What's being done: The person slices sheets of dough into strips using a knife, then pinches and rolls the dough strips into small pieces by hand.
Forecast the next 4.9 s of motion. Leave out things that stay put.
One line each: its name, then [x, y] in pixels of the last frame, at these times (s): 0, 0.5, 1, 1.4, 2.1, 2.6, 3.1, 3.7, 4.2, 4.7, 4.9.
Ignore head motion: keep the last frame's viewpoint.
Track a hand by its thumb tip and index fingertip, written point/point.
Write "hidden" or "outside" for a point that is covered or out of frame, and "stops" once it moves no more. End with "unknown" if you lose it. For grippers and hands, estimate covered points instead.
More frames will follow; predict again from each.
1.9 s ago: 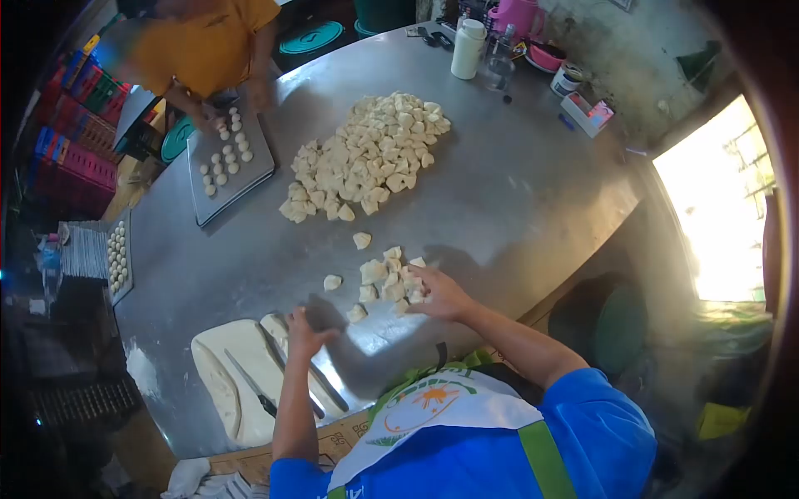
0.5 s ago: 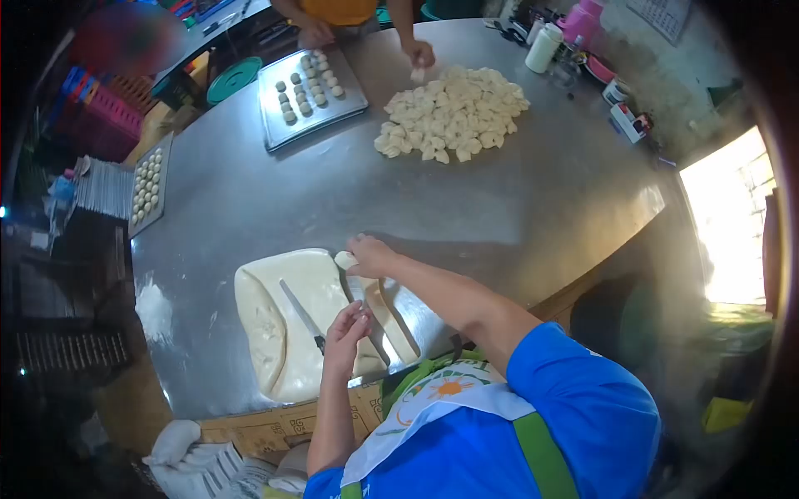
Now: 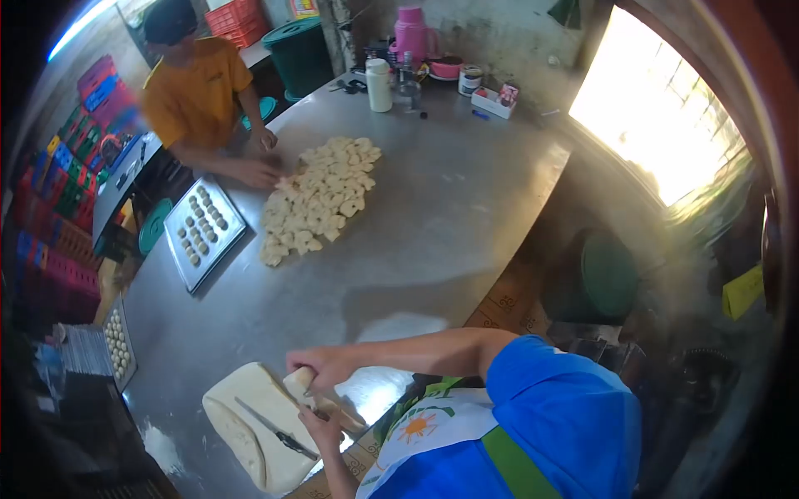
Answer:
long dough strip: [318, 398] [347, 322] [335, 356] [319, 381] [364, 365] [361, 365] [371, 356] [361, 356] [344, 365] [344, 362] [336, 364]
left hand: [334, 410]/[306, 397] [302, 365]/[287, 355] [363, 346]/[346, 321] [370, 347]/[358, 327] [356, 337]/[352, 323] [374, 349]/[373, 333] [378, 348]/[376, 334] [365, 342]/[366, 336] [348, 337]/[345, 318] [341, 346]/[335, 327] [342, 346]/[346, 337]
right hand: [311, 391]/[296, 376] [403, 292]/[402, 281] [347, 339]/[346, 331] [313, 380]/[317, 380] [353, 349]/[345, 331] [370, 322]/[375, 307] [366, 317]/[371, 303] [357, 323]/[361, 310] [338, 347]/[336, 328] [344, 361]/[336, 342] [335, 346]/[335, 330]

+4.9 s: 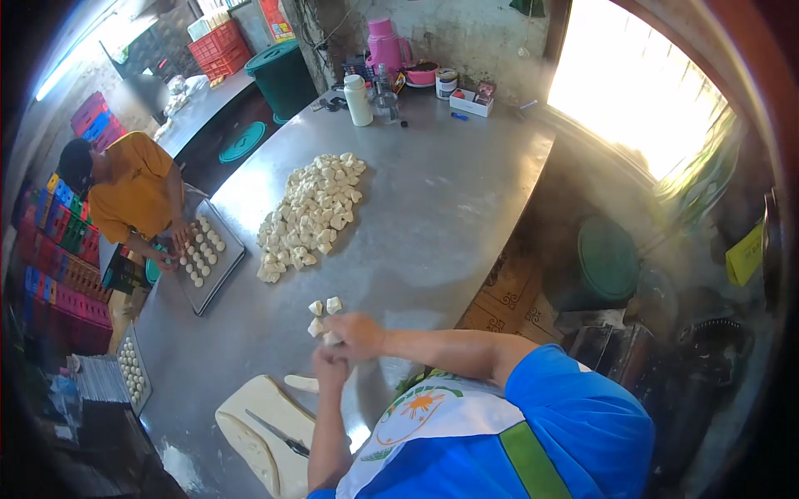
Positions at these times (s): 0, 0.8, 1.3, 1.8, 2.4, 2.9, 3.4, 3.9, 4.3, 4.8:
long dough strip: [335, 368] [338, 366] [344, 357] [316, 352] [312, 354] [317, 363] [346, 350] stops
left hand: [340, 351]/[343, 341] [351, 361]/[345, 346] [348, 358]/[346, 349] [329, 350]/[328, 343] [324, 351]/[321, 341] [327, 356]/[313, 333] [351, 349]/[351, 341] [338, 345]/[338, 335] [343, 347]/[323, 319] [354, 351]/[350, 334]
right hand: [331, 350]/[330, 335] [347, 328]/[349, 313] [336, 335]/[338, 322] [322, 351]/[316, 335] [316, 355]/[314, 342] [330, 363]/[324, 350] [339, 333]/[341, 320] [330, 346]/[330, 338] [339, 339]/[338, 329] [349, 324]/[352, 309]

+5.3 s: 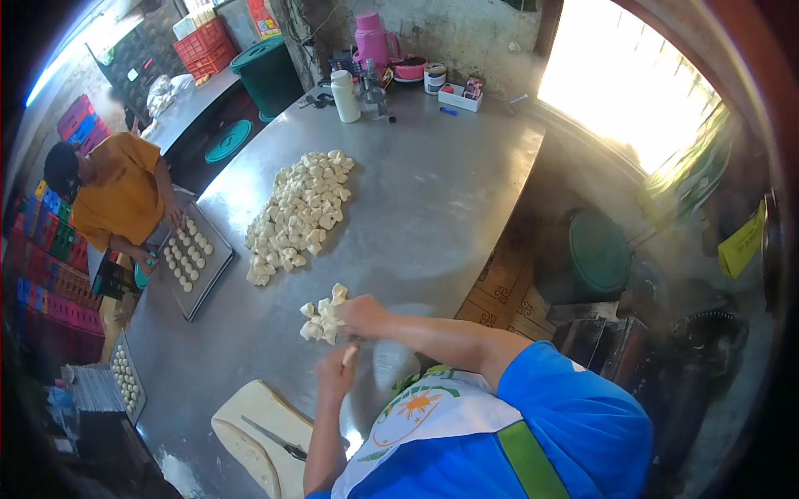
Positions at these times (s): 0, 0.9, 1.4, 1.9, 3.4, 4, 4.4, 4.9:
black-handled knife: [275, 438] [275, 438] [275, 438] [275, 438] [275, 438] [278, 433] [293, 418] [256, 455]
long dough strip: [347, 357] [329, 352] [318, 347] [340, 353] [261, 318] hidden hidden hidden
small heap of dough pieces: [325, 316] [325, 316] [325, 316] [325, 316] [264, 232] hidden hidden hidden
left hand: [344, 355]/[347, 347] [332, 350]/[315, 323] [332, 353]/[326, 334] [344, 351]/[343, 341] [285, 331]/[263, 308] [318, 443]/[299, 447] [311, 456]/[305, 453] [283, 485]/[270, 493]
right hand: [339, 328]/[344, 315] [331, 360]/[324, 342] [339, 343]/[339, 327] [338, 330]/[343, 317] [296, 273]/[280, 246] [325, 393]/[318, 387] [291, 448]/[299, 449] [244, 451]/[235, 452]

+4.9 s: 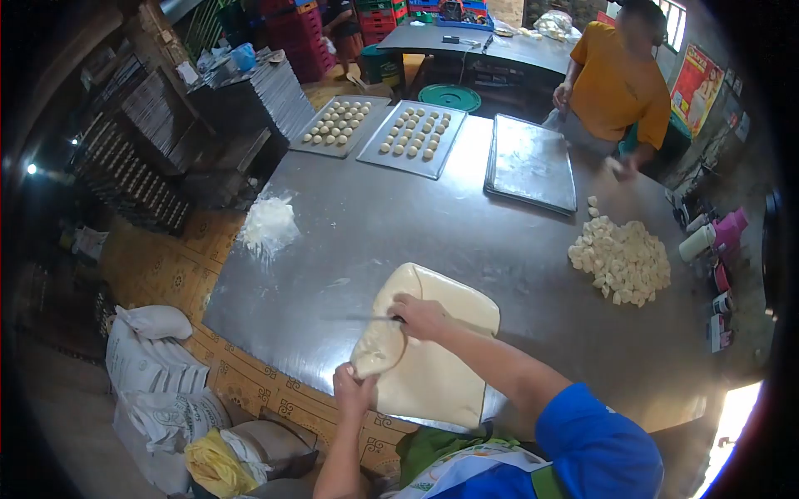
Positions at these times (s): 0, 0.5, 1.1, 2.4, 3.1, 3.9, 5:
black-handled knife: [368, 318] [444, 236] [638, 338] [506, 347] [531, 326] [540, 393] [546, 306]
large dough sheet: [427, 347] [503, 348] [581, 358] [563, 352] stops
left hand: [376, 379]/[350, 366] [534, 395]/[527, 383] [608, 421]/[609, 405] [506, 297]/[505, 290] [526, 306]/[522, 299] [525, 316]/[519, 306] [487, 400]/[484, 398]
right hand: [404, 324]/[392, 312] [527, 301]/[527, 280] [655, 346]/[657, 336] [521, 403]/[528, 374] [543, 368]/[551, 342] [548, 444]/[558, 417] [560, 346]/[568, 319]

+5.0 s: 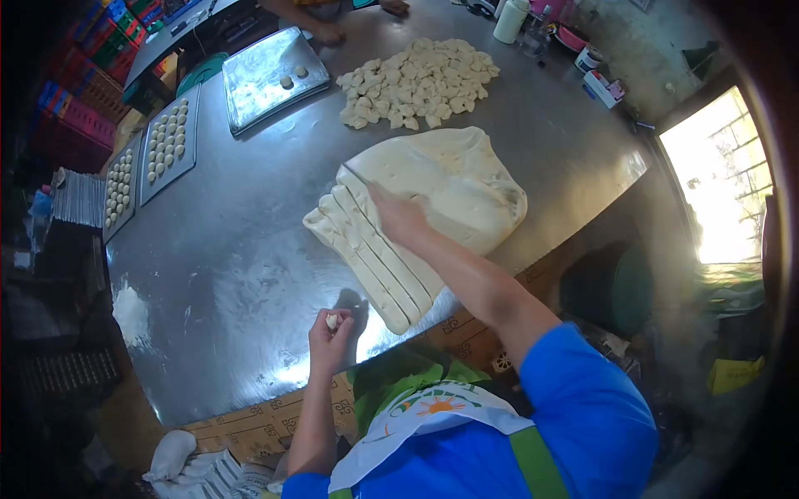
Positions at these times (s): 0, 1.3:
black-handled knife: [365, 182] [407, 214]
left hand: [350, 320]/[343, 321] [380, 300]/[373, 300]
right hand: [387, 213]/[374, 182] [430, 231]/[428, 229]

